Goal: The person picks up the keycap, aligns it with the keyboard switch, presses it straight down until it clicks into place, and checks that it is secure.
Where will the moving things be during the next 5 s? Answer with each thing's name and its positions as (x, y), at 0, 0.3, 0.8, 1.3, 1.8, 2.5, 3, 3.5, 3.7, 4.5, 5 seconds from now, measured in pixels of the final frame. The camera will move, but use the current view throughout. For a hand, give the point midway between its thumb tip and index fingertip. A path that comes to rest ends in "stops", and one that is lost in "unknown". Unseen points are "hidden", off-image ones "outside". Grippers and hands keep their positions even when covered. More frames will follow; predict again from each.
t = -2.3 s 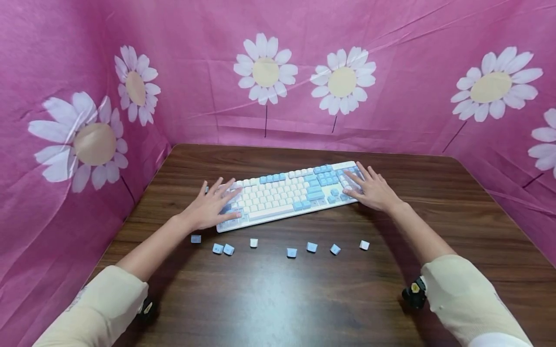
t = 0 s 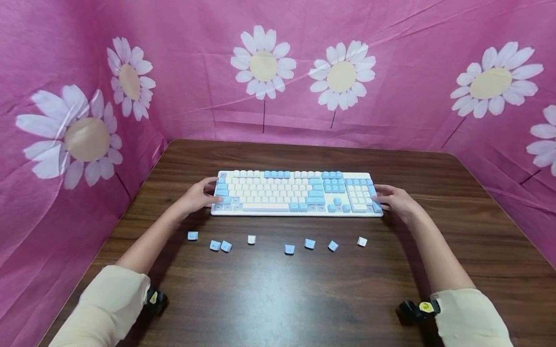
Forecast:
light blue keycap: (202, 185) (202, 185) (202, 185) (202, 185) (202, 185) (202, 185) (203, 186) (202, 186) (203, 186) (206, 179) (209, 175)
left hand: (222, 189) (223, 188) (222, 188) (218, 191) (216, 194) (204, 183) (205, 185) (206, 186) (205, 186) (209, 179) (212, 175)

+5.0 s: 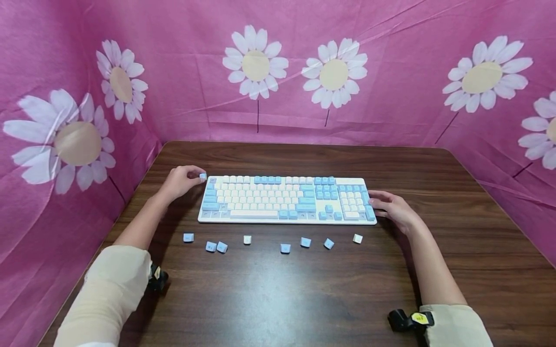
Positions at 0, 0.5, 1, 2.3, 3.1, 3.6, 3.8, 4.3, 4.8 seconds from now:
left hand: (206, 176) (212, 175) (215, 176) stops

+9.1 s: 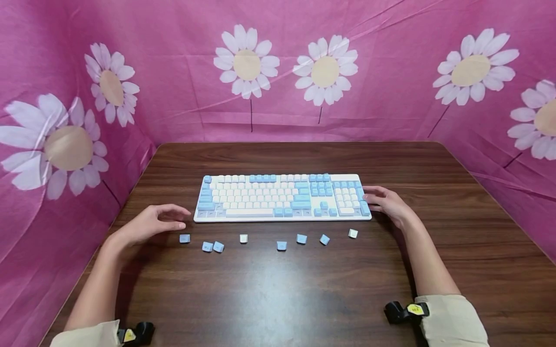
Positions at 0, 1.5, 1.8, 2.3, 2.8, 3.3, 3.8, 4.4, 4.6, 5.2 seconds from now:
light blue keycap: (184, 238) (185, 237) (187, 235) (190, 229) (193, 221) (196, 214) (199, 213) stops
left hand: (189, 222) (190, 241) (191, 239) (194, 231) (196, 224) (198, 215) stops

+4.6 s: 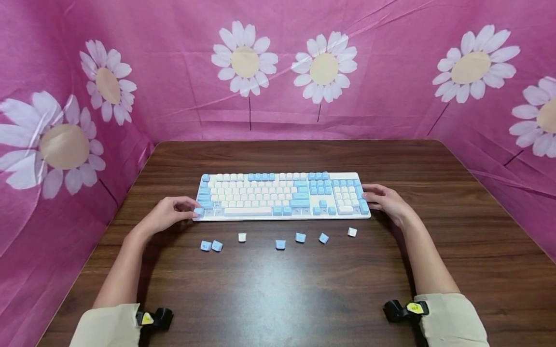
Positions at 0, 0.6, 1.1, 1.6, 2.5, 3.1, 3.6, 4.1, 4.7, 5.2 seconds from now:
left hand: (201, 212) (200, 213) (201, 211) (201, 212) (201, 214) (200, 212) (202, 207) (230, 219) (247, 241) (248, 243)

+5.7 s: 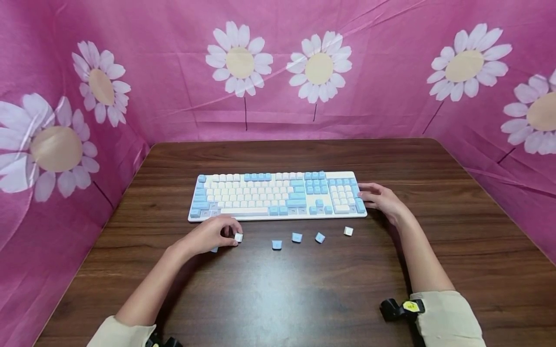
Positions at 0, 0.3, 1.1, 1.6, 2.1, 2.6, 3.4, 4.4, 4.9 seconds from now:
white keycap: (238, 237) (238, 237) (238, 235) (232, 226) (220, 214) (213, 208) (213, 204) stops
left hand: (244, 243) (244, 242) (244, 239) (237, 230) (224, 216) (217, 210) (216, 205) stops

